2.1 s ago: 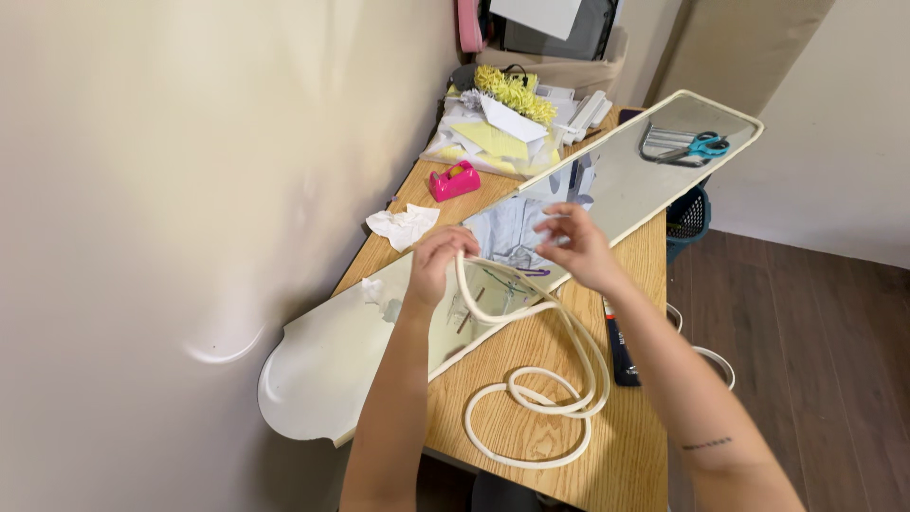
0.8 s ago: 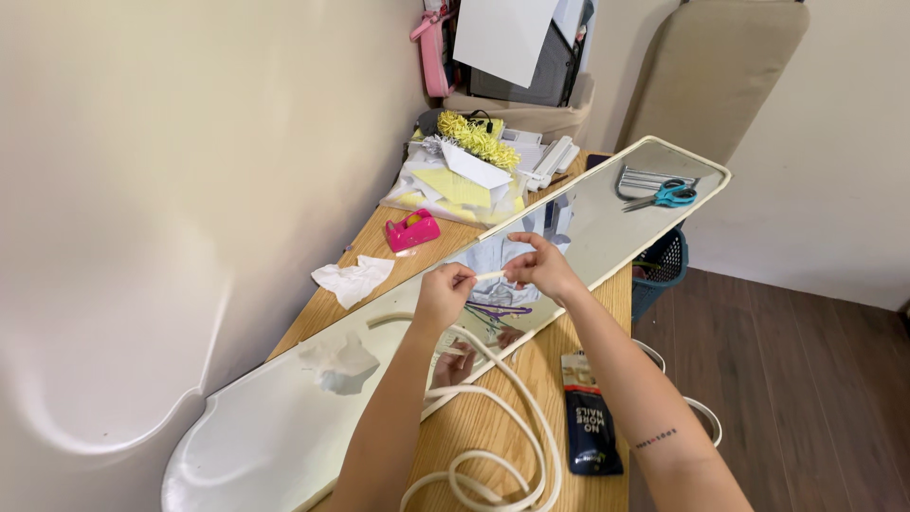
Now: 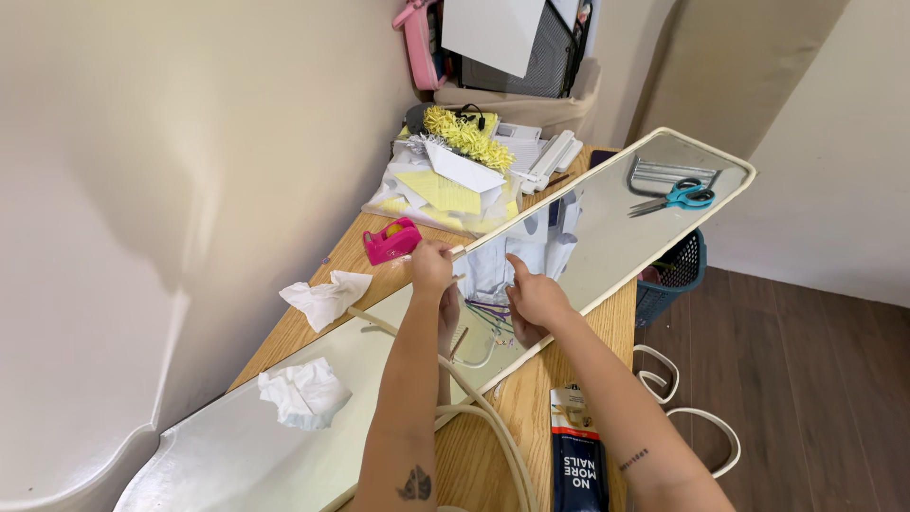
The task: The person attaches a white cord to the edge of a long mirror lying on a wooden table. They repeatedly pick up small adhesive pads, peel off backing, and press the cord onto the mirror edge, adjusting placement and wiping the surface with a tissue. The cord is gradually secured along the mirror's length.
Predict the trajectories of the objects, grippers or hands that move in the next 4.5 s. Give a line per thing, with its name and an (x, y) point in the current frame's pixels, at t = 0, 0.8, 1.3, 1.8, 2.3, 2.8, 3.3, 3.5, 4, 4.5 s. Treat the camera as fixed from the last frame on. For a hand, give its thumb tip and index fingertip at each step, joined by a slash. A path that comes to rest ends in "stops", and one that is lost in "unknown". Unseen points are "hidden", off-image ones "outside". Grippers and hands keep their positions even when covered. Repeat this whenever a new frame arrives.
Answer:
white cord: (476, 398) (477, 402) (478, 403) (488, 393) (484, 393) (483, 387) (483, 384) (483, 382) (478, 378) (479, 388)
left hand: (448, 252)/(449, 248) (448, 255)/(452, 252) (448, 253)/(453, 250) (427, 275)/(421, 276) (417, 278)/(416, 274) (414, 277)/(413, 275) (414, 280)/(412, 277) (414, 281)/(413, 279) (412, 282)/(411, 280) (441, 257)/(438, 253)
right hand: (512, 290)/(512, 255) (511, 289)/(515, 249) (510, 292)/(514, 249) (491, 270)/(481, 237) (470, 266)/(465, 229) (472, 267)/(464, 226) (474, 264)/(467, 226) (471, 262)/(463, 221) (442, 277)/(439, 238) (500, 262)/(509, 223)

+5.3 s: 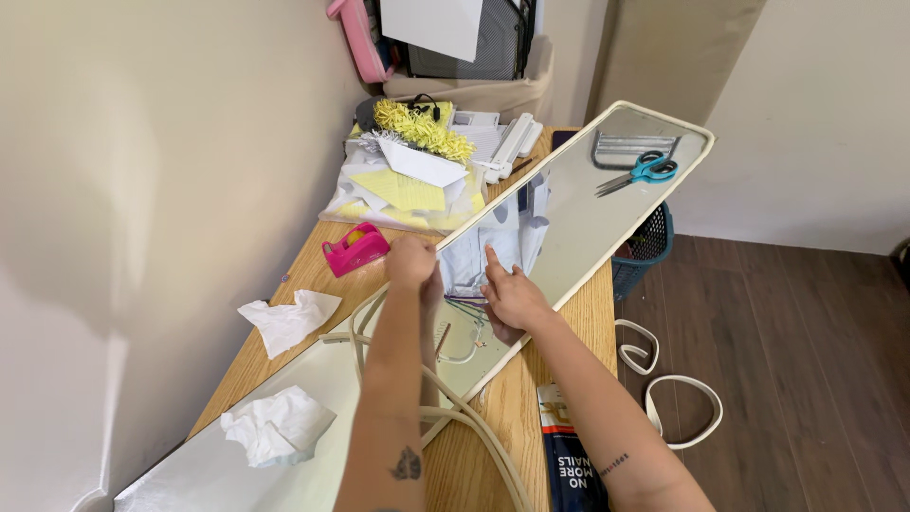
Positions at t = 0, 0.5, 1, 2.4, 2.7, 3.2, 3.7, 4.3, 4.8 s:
white cord: (458, 402) (463, 405) (468, 406) (466, 404) (463, 402) (461, 402) (463, 409) (484, 469) outside
No More Nails adhesive pouch: (569, 452) (569, 452) (569, 452) (569, 452) (569, 452) (569, 452) (569, 452) (566, 461) outside
left hand: (427, 248)/(427, 250) (426, 272)/(430, 264) (395, 281)/(401, 266) (404, 293)/(403, 288) (419, 290)/(418, 276) (437, 282)/(427, 264) (359, 339)/(349, 327) (472, 456)/(466, 424) (455, 442)/(446, 401)
right hand: (486, 285)/(491, 246) (487, 289)/(491, 249) (488, 291)/(494, 251) (486, 295)/(491, 257) (485, 294)/(491, 257) (486, 295)/(493, 257) (514, 300)/(514, 256) (578, 378)/(587, 341) (484, 440)/(506, 398)

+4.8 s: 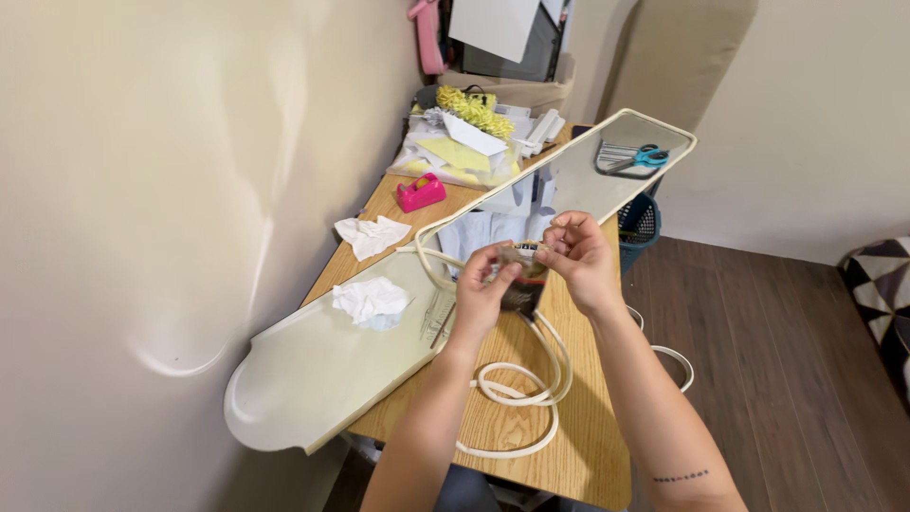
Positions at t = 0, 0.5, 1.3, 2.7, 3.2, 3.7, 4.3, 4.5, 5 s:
white cord: (545, 327) (545, 327) (545, 327) (545, 327) (503, 284) (476, 302) (473, 314) (477, 314) (481, 310)
No More Nails adhesive pouch: (522, 279) (467, 360) (465, 367) (598, 305) (580, 287) stops
left hand: (515, 267)/(508, 248) (485, 323)/(487, 318) (487, 324)/(489, 324) (539, 287)/(536, 271) (449, 266)/(448, 241) (413, 258)/(411, 248) (459, 278)/(465, 254) (470, 277)/(478, 253) (471, 276)/(479, 252)
right hand: (537, 255)/(554, 224) (497, 315)/(489, 289) (495, 326)/(488, 311) (594, 257)/(604, 224) (542, 243)/(539, 222) (458, 228)/(447, 221) stops

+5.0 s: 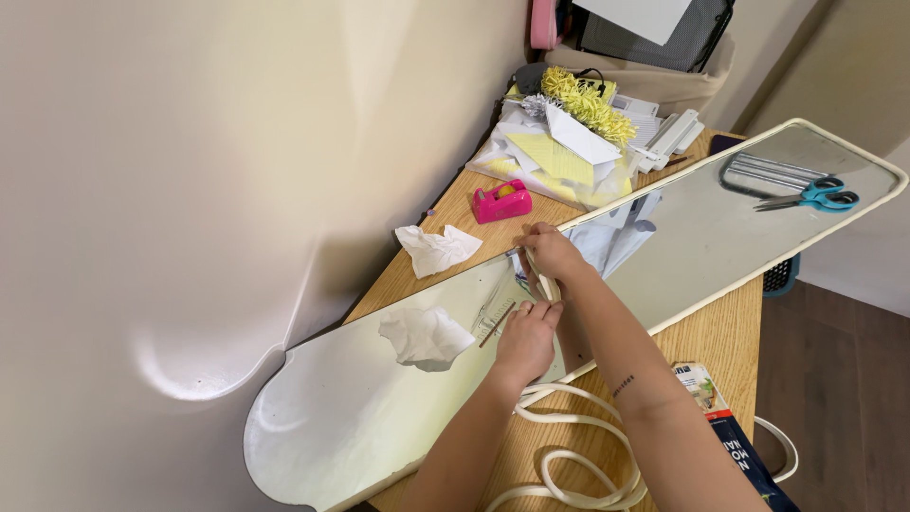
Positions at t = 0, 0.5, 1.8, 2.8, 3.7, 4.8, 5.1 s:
white cord: (547, 390) (534, 395) (521, 407) (524, 375) stops
left hand: (542, 334)/(558, 304) (525, 342)/(541, 318) (491, 348)/(503, 319) (437, 281)/(437, 279) (426, 284)/(438, 279) stops
right hand: (534, 249)/(518, 244) (528, 254)/(512, 245) (523, 239)/(508, 220) (530, 255)/(522, 228) (510, 257)/(492, 222) (496, 250)/(485, 223) (506, 260)/(514, 223)

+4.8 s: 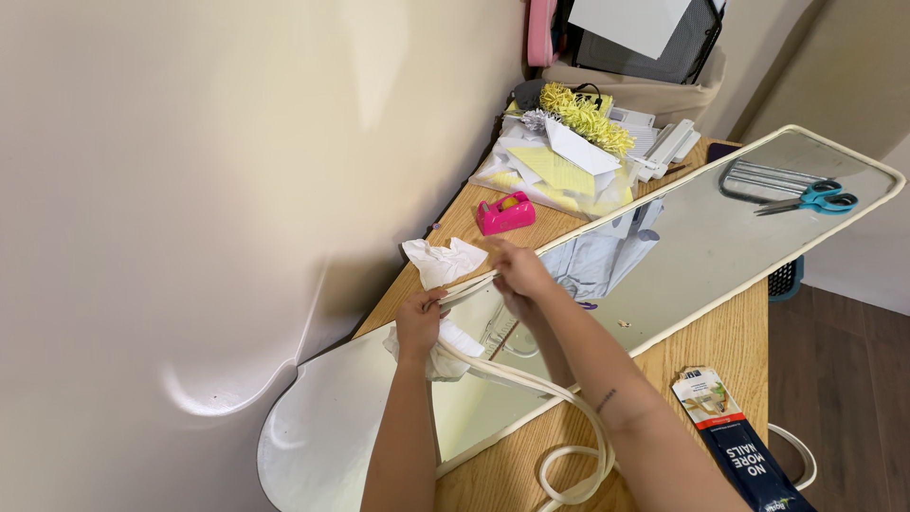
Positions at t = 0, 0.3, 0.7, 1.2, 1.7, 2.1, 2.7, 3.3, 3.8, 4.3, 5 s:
white cord: (533, 383) (534, 384) (535, 381) (534, 384) (547, 395) (564, 404) (622, 511) stops
No More Nails adhesive pouch: (732, 439) (732, 439) (732, 439) (732, 439) (732, 439) (720, 437) (693, 470) outside outside outside (701, 499)
crumpled white tissue: (454, 350) (454, 350) (454, 350) (454, 350) (454, 350) (436, 385) (447, 428) stops
left hand: (435, 300)/(446, 293) (434, 301)/(444, 293) (432, 302)/(443, 294) (432, 305)/(443, 295) (432, 311)/(434, 284) (431, 316)/(400, 299) (624, 435)/(593, 381) (692, 485)/(683, 472) (714, 497)/(705, 485) (719, 475)/(719, 477) (674, 391)/(679, 384)
right hand: (502, 264)/(490, 237) (513, 273)/(518, 236) (497, 291)/(503, 249) (496, 289)/(506, 246) (547, 261)/(566, 217) (678, 392)/(707, 337) (679, 423)/(736, 357) (705, 471)/(699, 433) (716, 491)/(706, 464) (732, 484)/(720, 455) (734, 413)/(738, 377)

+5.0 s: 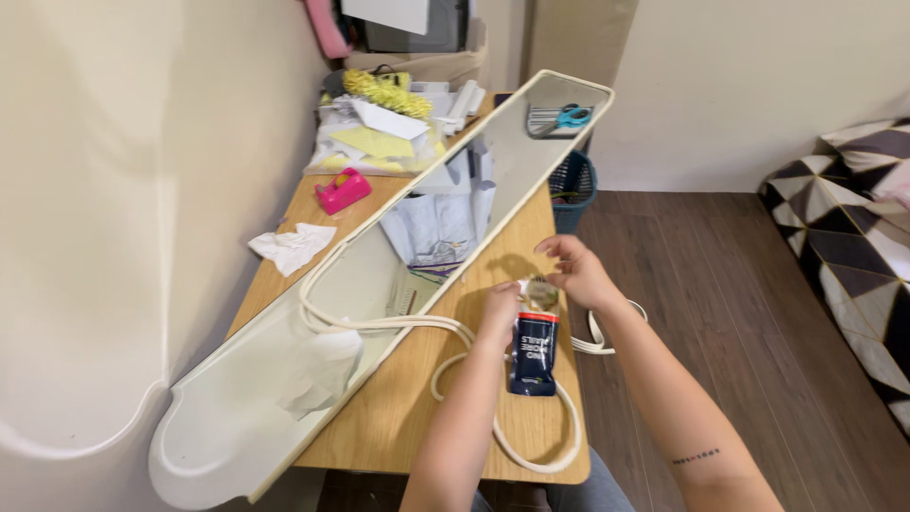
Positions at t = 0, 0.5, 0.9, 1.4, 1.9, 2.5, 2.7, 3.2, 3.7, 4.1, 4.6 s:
white cord: (438, 323) (407, 307) (369, 313) (350, 301) (344, 295) (347, 299) (346, 301) stops
No More Nails adhesive pouch: (535, 338) (533, 303) stops
left hand: (521, 284)/(525, 279) (348, 293)/(307, 283) (372, 309)/(374, 296) (363, 298)/(367, 275) (361, 296)/(366, 275) (362, 296)/(367, 274) (362, 296)/(368, 274) (362, 296)/(370, 274) (364, 294)/(370, 278) (361, 295)/(366, 277) (315, 292)/(312, 282)
right hand: (549, 278)/(543, 252) (421, 249)/(406, 227) (372, 236)/(349, 228) (369, 248)/(346, 251) (375, 246)/(352, 243) (383, 235)/(366, 237) (376, 252)/(353, 250) (369, 254)/(352, 254) (352, 267)/(333, 268) (396, 226)/(377, 214) (380, 236)/(356, 222)

